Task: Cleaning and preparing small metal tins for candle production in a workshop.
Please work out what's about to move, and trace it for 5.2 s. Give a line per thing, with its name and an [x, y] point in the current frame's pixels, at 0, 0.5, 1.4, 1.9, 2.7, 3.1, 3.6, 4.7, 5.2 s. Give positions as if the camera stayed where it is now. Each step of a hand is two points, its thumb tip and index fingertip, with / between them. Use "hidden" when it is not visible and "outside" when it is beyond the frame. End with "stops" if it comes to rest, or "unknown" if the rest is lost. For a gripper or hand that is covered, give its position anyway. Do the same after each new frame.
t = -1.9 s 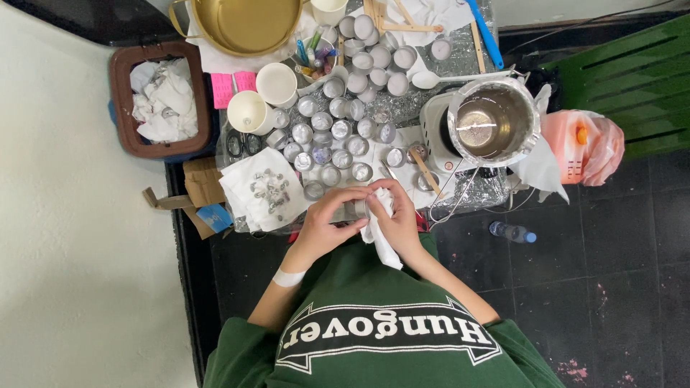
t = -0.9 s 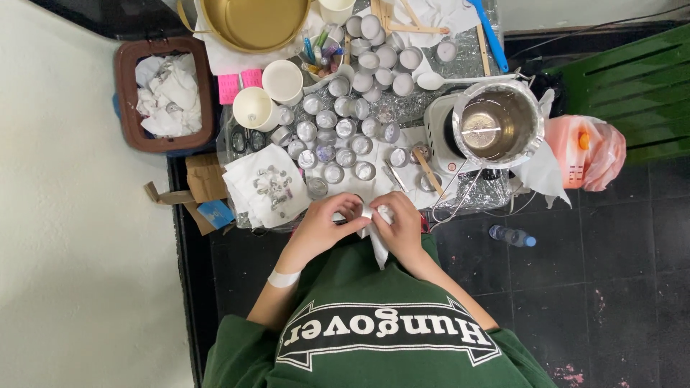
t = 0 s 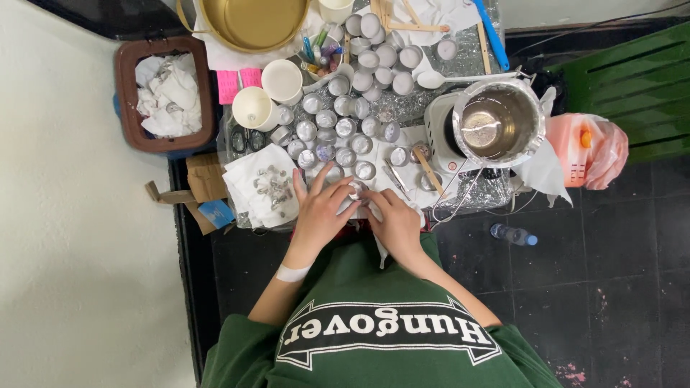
white tissue: [379, 237] [390, 245] [372, 230] [375, 226] [380, 234] [382, 238] [374, 238] [369, 228] [370, 227]
small metal tin: [365, 198] [376, 189] [379, 184] stops
small metal tin: hidden hidden [322, 187] [362, 196] [365, 197] [359, 205] [303, 183] hidden hidden
small metal tin: [326, 135] [326, 135] [326, 135] [326, 135] [326, 135] [326, 135] [326, 135] [337, 143] [352, 179]
left hand: [356, 201]/[349, 192] [353, 198]/[346, 192] [335, 195]/[324, 169] [363, 211]/[355, 180] [363, 212]/[365, 182] [359, 216]/[367, 197] [313, 193]/[304, 172] [336, 161]/[331, 154] [358, 196]/[353, 162]
right hand: [366, 211]/[365, 194] [382, 203]/[384, 193] [370, 210]/[381, 187] [373, 208]/[377, 188] [374, 211]/[382, 203] [370, 213]/[372, 210] [359, 213]/[358, 207] [361, 196]/[361, 187] [364, 191]/[365, 187]

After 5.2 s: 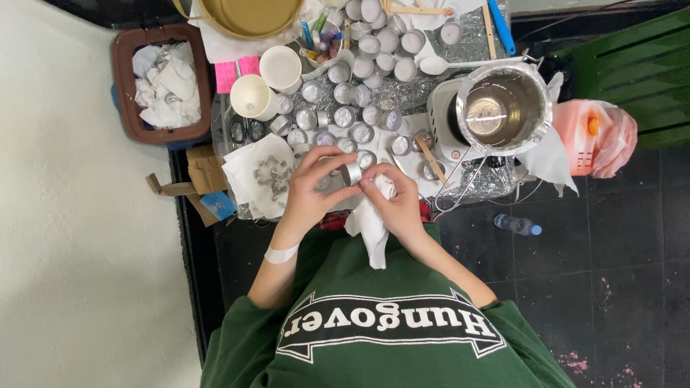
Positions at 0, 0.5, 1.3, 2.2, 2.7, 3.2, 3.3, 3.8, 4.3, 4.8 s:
white tissue: [371, 221] [373, 226] [375, 222] [551, 207] [540, 179] [472, 207] [407, 199] [388, 188] [386, 192] [378, 202]
small metal tin: [351, 172] [352, 183] [355, 184] [300, 155] hidden hidden hidden hidden hidden hidden
small metal tin: hidden hidden hidden [342, 137] [343, 134] [343, 131] [357, 155] [352, 169] [369, 172] [355, 189]
left hand: [358, 190]/[352, 155] [358, 202]/[357, 168] [368, 199]/[360, 164] [309, 163]/[297, 137] [346, 149]/[348, 126] [349, 148]/[346, 145] [351, 160]/[352, 160] [368, 181]/[350, 161] [366, 188]/[371, 158] [357, 202]/[359, 172]
right hand: [364, 184]/[365, 181] [364, 192]/[369, 189] [369, 191]/[376, 183] [578, 155]/[583, 156] [565, 131]/[572, 128] [494, 206]/[530, 175] [419, 207]/[449, 171] [385, 187]/[389, 174] [377, 185]/[392, 172] [373, 207]/[384, 192]

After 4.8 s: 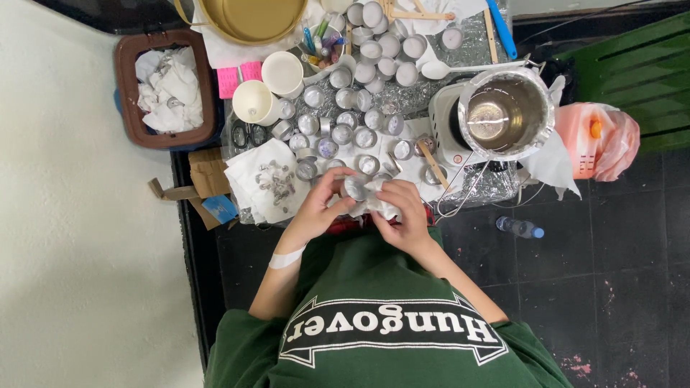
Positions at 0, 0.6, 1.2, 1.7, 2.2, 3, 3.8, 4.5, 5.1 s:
white tissue: [377, 202] [383, 203] [378, 187] [363, 197] [373, 201] [367, 212] [387, 188] [389, 191] [387, 208]
small metal tin: hidden hidden [378, 176] [362, 171] [361, 178] hidden hidden hidden [391, 173]
small metal tin: [355, 189] [340, 150] [344, 148] [345, 147] [345, 147] [345, 147] [345, 147] [345, 147] hidden
small metal tin: [365, 138] [365, 138] [365, 138] [365, 138] [365, 138] [365, 138] [365, 138] [365, 138] [382, 144]
left hand: [356, 202]/[358, 172] [349, 159]/[332, 138] [350, 169]/[344, 148] [358, 186]/[354, 159] [366, 191]/[358, 161] [369, 215]/[375, 186] [379, 185]/[388, 161] [371, 204]/[382, 177] [382, 163]/[387, 141]
right hand: [372, 207]/[383, 192] [372, 189]/[382, 180] [368, 170]/[370, 165] [376, 188]/[389, 162] [385, 172]/[386, 161] [362, 204]/[373, 179] [383, 185]/[393, 158] [376, 189]/[387, 171] [391, 200]/[410, 185]

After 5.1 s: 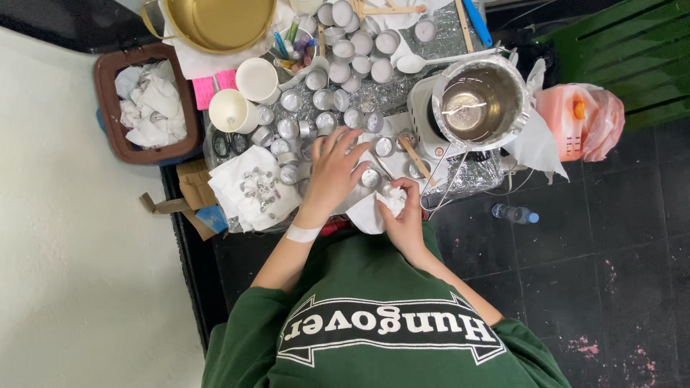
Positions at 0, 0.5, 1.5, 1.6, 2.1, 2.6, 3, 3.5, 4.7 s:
white tissue: [375, 210] [378, 206] [349, 226] [351, 228] [353, 225] [363, 211] [364, 213] [371, 203] [375, 201]
small metal tin: [360, 146] [374, 151] [346, 194] [346, 195] [344, 193] hidden hidden hidden [378, 151]
left hand: [366, 166]/[368, 144] [366, 167]/[366, 161] [341, 208]/[335, 179] [341, 209]/[336, 179] [342, 205]/[338, 175] [353, 212]/[354, 188] [347, 213]/[350, 175] [354, 216]/[363, 182] [366, 139]/[364, 136]
right hand: [379, 201]/[396, 185] [381, 199]/[394, 180] [351, 217]/[347, 204] [350, 218]/[346, 207] [351, 215]/[347, 204] [354, 198]/[350, 175] [354, 208]/[349, 180] [362, 196]/[364, 177] [381, 188]/[387, 177]

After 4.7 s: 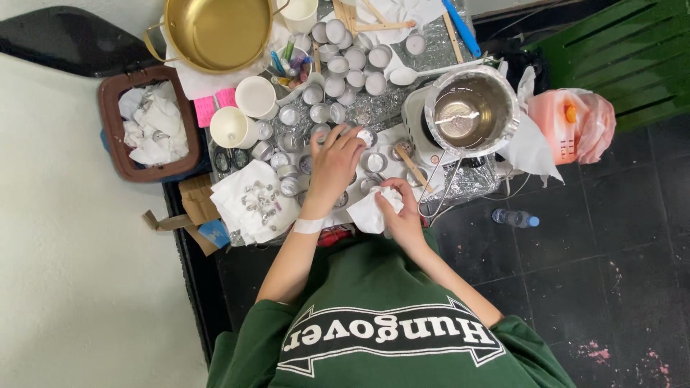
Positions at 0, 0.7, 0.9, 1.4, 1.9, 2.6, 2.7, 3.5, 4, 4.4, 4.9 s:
white tissue: [373, 210] [371, 209] [371, 210] [362, 217] [358, 174] [365, 175] [365, 175] [359, 190] [361, 198] [361, 203] [362, 215]
small metal tin with purple residue: [365, 137] [361, 123] [362, 116] [345, 108] [347, 129] [346, 142] [345, 144] [346, 159] [345, 163] [346, 168] [349, 173]
left hand: [363, 150]/[360, 147] [365, 124]/[359, 123] [358, 112]/[353, 111] [351, 108]/[338, 119] [349, 132]/[342, 136] [338, 136]/[333, 140] [335, 137]/[336, 142] [346, 164]/[340, 161] [349, 173]/[345, 166] [361, 182]/[348, 174] [346, 185]/[344, 178]
right hand: [379, 197]/[384, 186] [375, 196]/[380, 185] [375, 197]/[379, 187] [360, 190]/[361, 187] [358, 141]/[367, 141] [370, 143]/[373, 135] [373, 142]/[375, 136] [359, 158]/[363, 153] [360, 161]/[362, 156] [365, 166]/[364, 160] [360, 181]/[362, 176]

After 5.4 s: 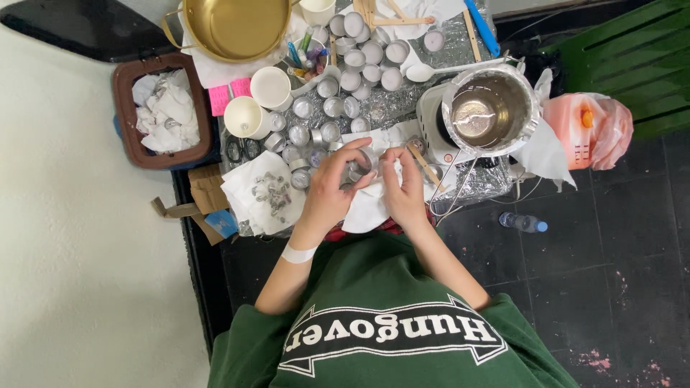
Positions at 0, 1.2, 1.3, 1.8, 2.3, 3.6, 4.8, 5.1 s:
white tissue: [369, 207] [372, 213] [371, 211] [366, 209] [381, 196] [389, 215] [367, 235] [377, 232]
small metal tin with purple residue: [361, 163] [361, 171] [362, 169] [361, 170] [360, 170] [372, 185] [374, 138] hidden
left hand: [372, 176]/[363, 157] [355, 170]/[357, 153] [352, 167]/[355, 152] [353, 163]/[353, 153] [358, 185]/[355, 153] [376, 202]/[373, 164] [381, 148]/[369, 126] [332, 150]/[321, 132]
right hand: [384, 162]/[384, 161] [360, 190]/[368, 178] [362, 188]/[368, 181] [359, 187]/[361, 180] [403, 187]/[420, 160] [383, 190]/[389, 179] [369, 208]/[374, 194] [381, 201]/[386, 189]

